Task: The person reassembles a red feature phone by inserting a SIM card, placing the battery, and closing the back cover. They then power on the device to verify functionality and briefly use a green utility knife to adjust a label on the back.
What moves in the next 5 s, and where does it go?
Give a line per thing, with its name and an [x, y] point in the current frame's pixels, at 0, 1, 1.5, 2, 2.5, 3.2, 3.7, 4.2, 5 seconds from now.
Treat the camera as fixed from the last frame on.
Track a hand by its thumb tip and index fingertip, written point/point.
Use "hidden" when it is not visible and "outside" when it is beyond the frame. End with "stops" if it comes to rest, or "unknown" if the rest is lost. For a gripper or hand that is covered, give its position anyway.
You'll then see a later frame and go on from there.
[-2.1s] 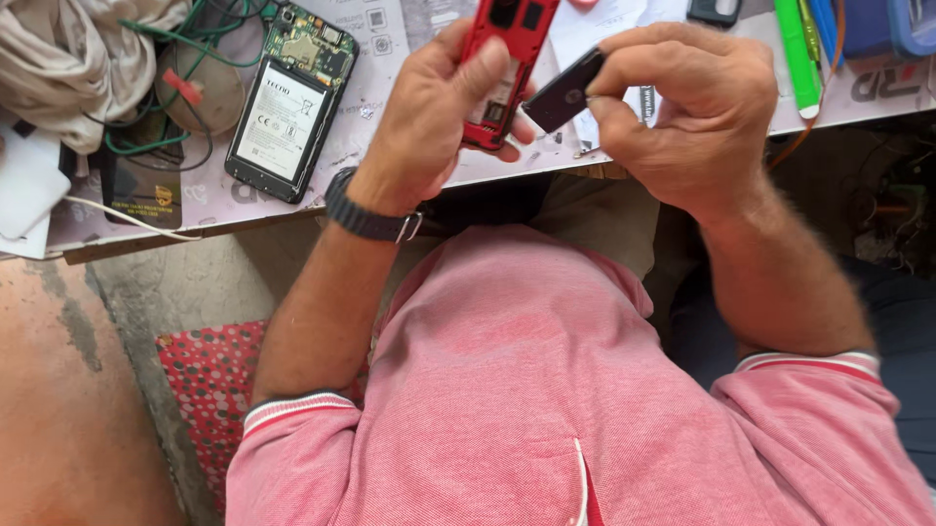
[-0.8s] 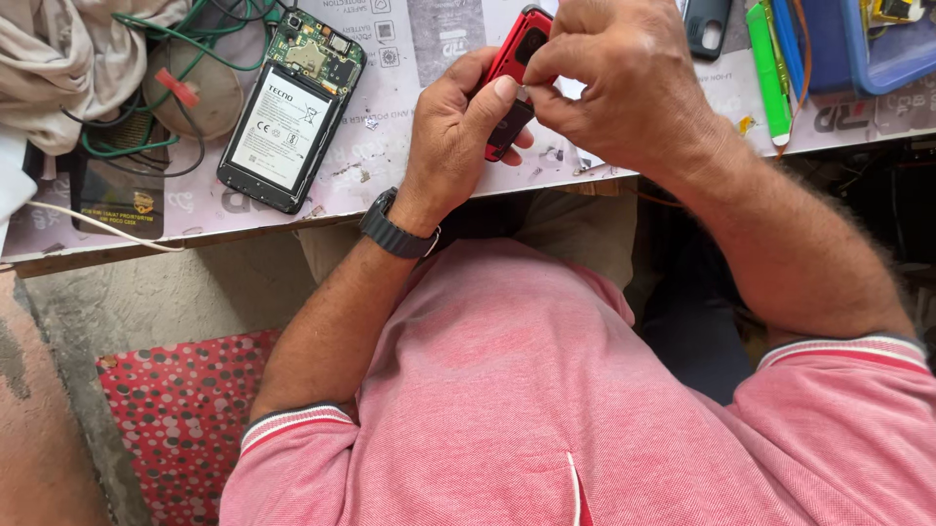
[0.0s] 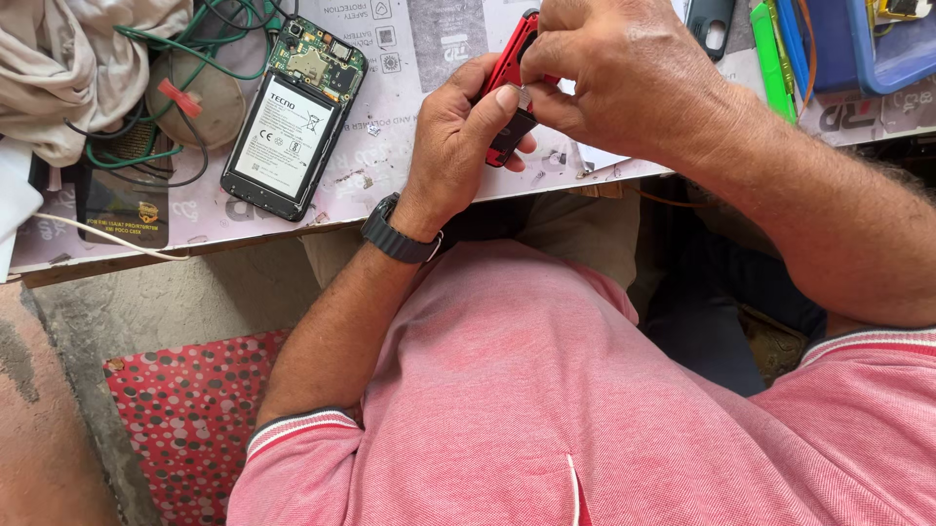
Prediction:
red feature phone: [515, 85] [526, 91] [529, 95] [529, 99] [536, 96] [537, 100] [557, 85] [555, 91] [561, 100]
black phone battery: [513, 129] [519, 132] [518, 129] [520, 129] [525, 132] [521, 142] [546, 119] stops
left hand: [507, 91]/[524, 63] [519, 95]/[531, 70] [516, 84]/[534, 76] [529, 111]/[540, 80] [525, 98]/[547, 81] [522, 101]/[538, 90] [536, 100]/[540, 89] [537, 104]/[537, 94] [530, 99]/[537, 93]
right hand: [530, 98]/[539, 80] [539, 98]/[557, 28] [543, 90]/[542, 22] [544, 95]/[541, 37] [544, 119]/[548, 80] [541, 115]/[549, 84] [556, 96]/[568, 48] [538, 101]/[551, 73] [556, 107]/[544, 84]

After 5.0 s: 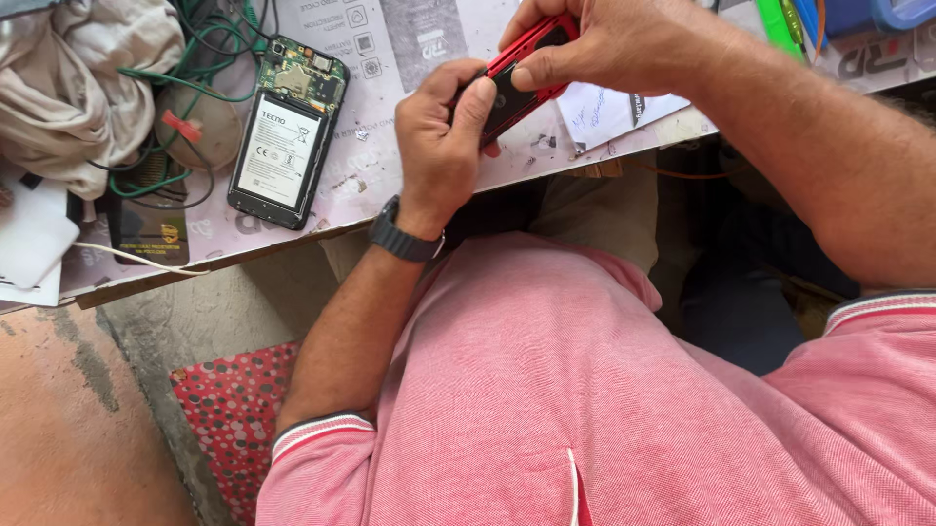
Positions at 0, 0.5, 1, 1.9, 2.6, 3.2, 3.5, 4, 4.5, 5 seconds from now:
red feature phone: [524, 76] [518, 68] [528, 68] [511, 91] [508, 49] [536, 70] [529, 60] [550, 71] [516, 37] [524, 33]
black phone battery: [509, 99] [498, 90] [514, 97] hidden [488, 81] hidden hidden hidden [511, 90] [524, 73]
left hand: [490, 81]/[499, 73] [521, 104]/[501, 59] [499, 71]/[508, 65] [494, 63]/[493, 75] [510, 83]/[504, 73] [524, 107]/[508, 103] [527, 83]/[504, 81] [543, 90]/[527, 87] [503, 35]/[509, 55] [520, 67]/[516, 63]
right hand: [517, 85]/[505, 62] [529, 92]/[513, 54] [517, 74]/[510, 48] [510, 103]/[516, 74] [511, 78]/[530, 19] [538, 95]/[555, 41] [528, 71]/[540, 36] [539, 76]/[538, 26] [511, 68]/[515, 11] [526, 64]/[522, 9]

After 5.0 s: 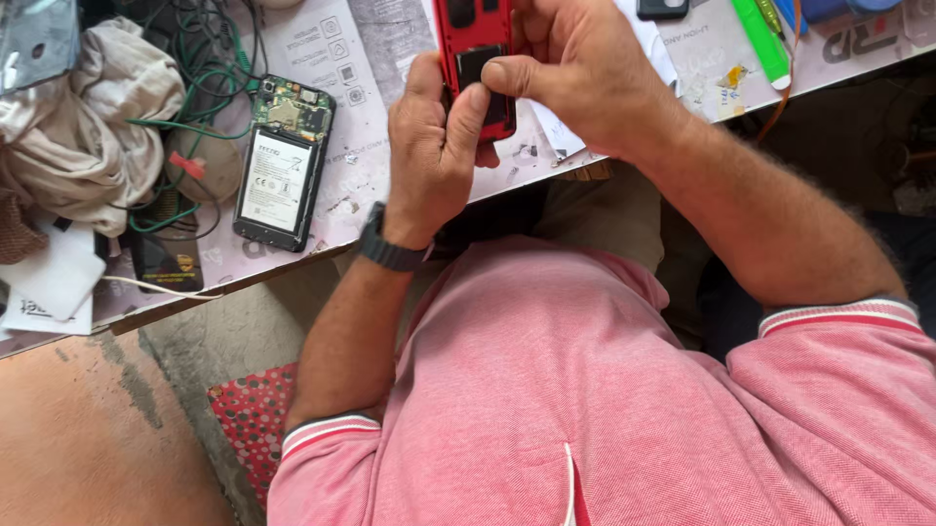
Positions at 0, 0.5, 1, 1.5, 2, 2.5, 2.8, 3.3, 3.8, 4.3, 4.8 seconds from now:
red feature phone: [478, 51] [451, 55] [468, 6] outside outside outside outside outside outside outside outside
left hand: [478, 83]/[477, 79] [431, 46]/[459, 9] outside/[434, 5] outside outside outside outside outside outside outside outside
right hand: [483, 80]/[474, 29] [491, 63]/[461, 37] [520, 59]/[462, 35] outside outside outside outside outside outside outside outside

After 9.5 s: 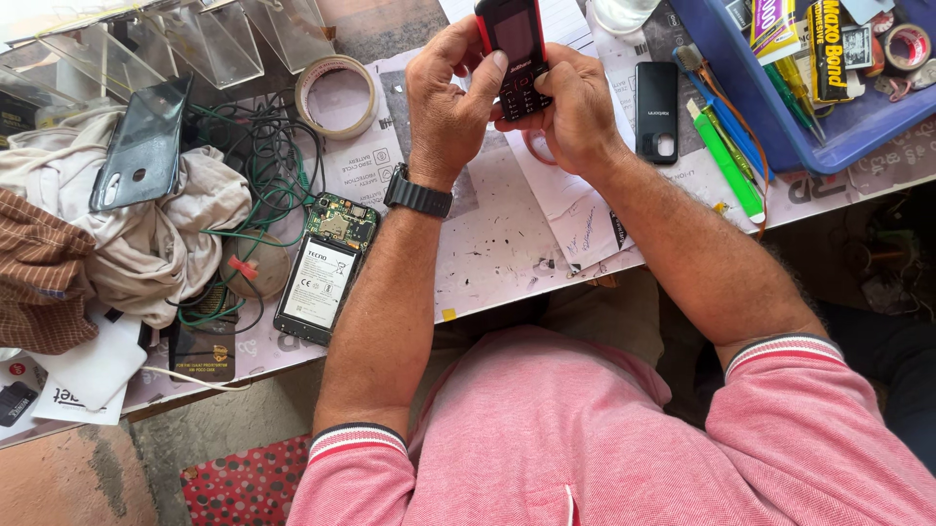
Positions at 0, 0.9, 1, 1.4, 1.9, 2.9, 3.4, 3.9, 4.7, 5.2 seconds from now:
red feature phone: [515, 53] [514, 54] [514, 51] [514, 52] [513, 57] [515, 60] [508, 50] [512, 122] [483, 114] [481, 161]
left hand: [496, 58]/[491, 14] [495, 56]/[490, 16] [496, 57]/[489, 16] [496, 57]/[489, 14] [496, 60]/[489, 17] [495, 60]/[496, 28] [499, 57]/[486, 14] [425, 63]/[546, 36] [454, 123]/[488, 89] [403, 109]/[499, 87]
right hand: [549, 77]/[505, 59] [548, 78]/[503, 64] [547, 75]/[504, 60] [546, 76]/[504, 62] [547, 79]/[502, 64] [546, 82]/[504, 64] [534, 76]/[505, 55] [477, 196]/[478, 133] [513, 161]/[518, 103] [486, 281]/[520, 153]

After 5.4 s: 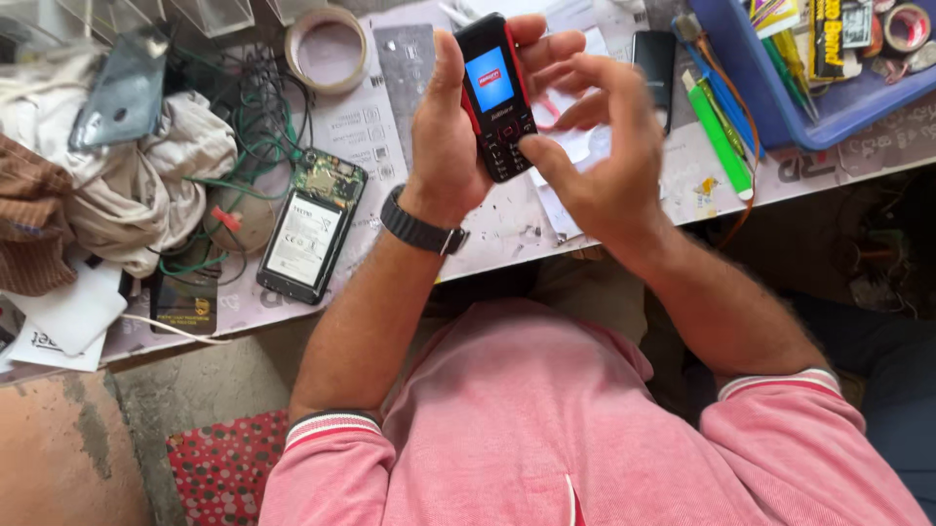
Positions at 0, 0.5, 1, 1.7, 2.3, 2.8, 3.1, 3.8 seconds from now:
red feature phone: [497, 98] outside outside outside outside outside stops
left hand: [431, 41]/[533, 31] outside outside outside [473, 2]/outside outside stops
right hand: [525, 144]/[579, 65] [514, 30]/[500, 1] [512, 30]/outside [520, 35]/outside [526, 35]/outside [522, 37]/[495, 5] [523, 32]/[496, 1] [522, 25]/outside

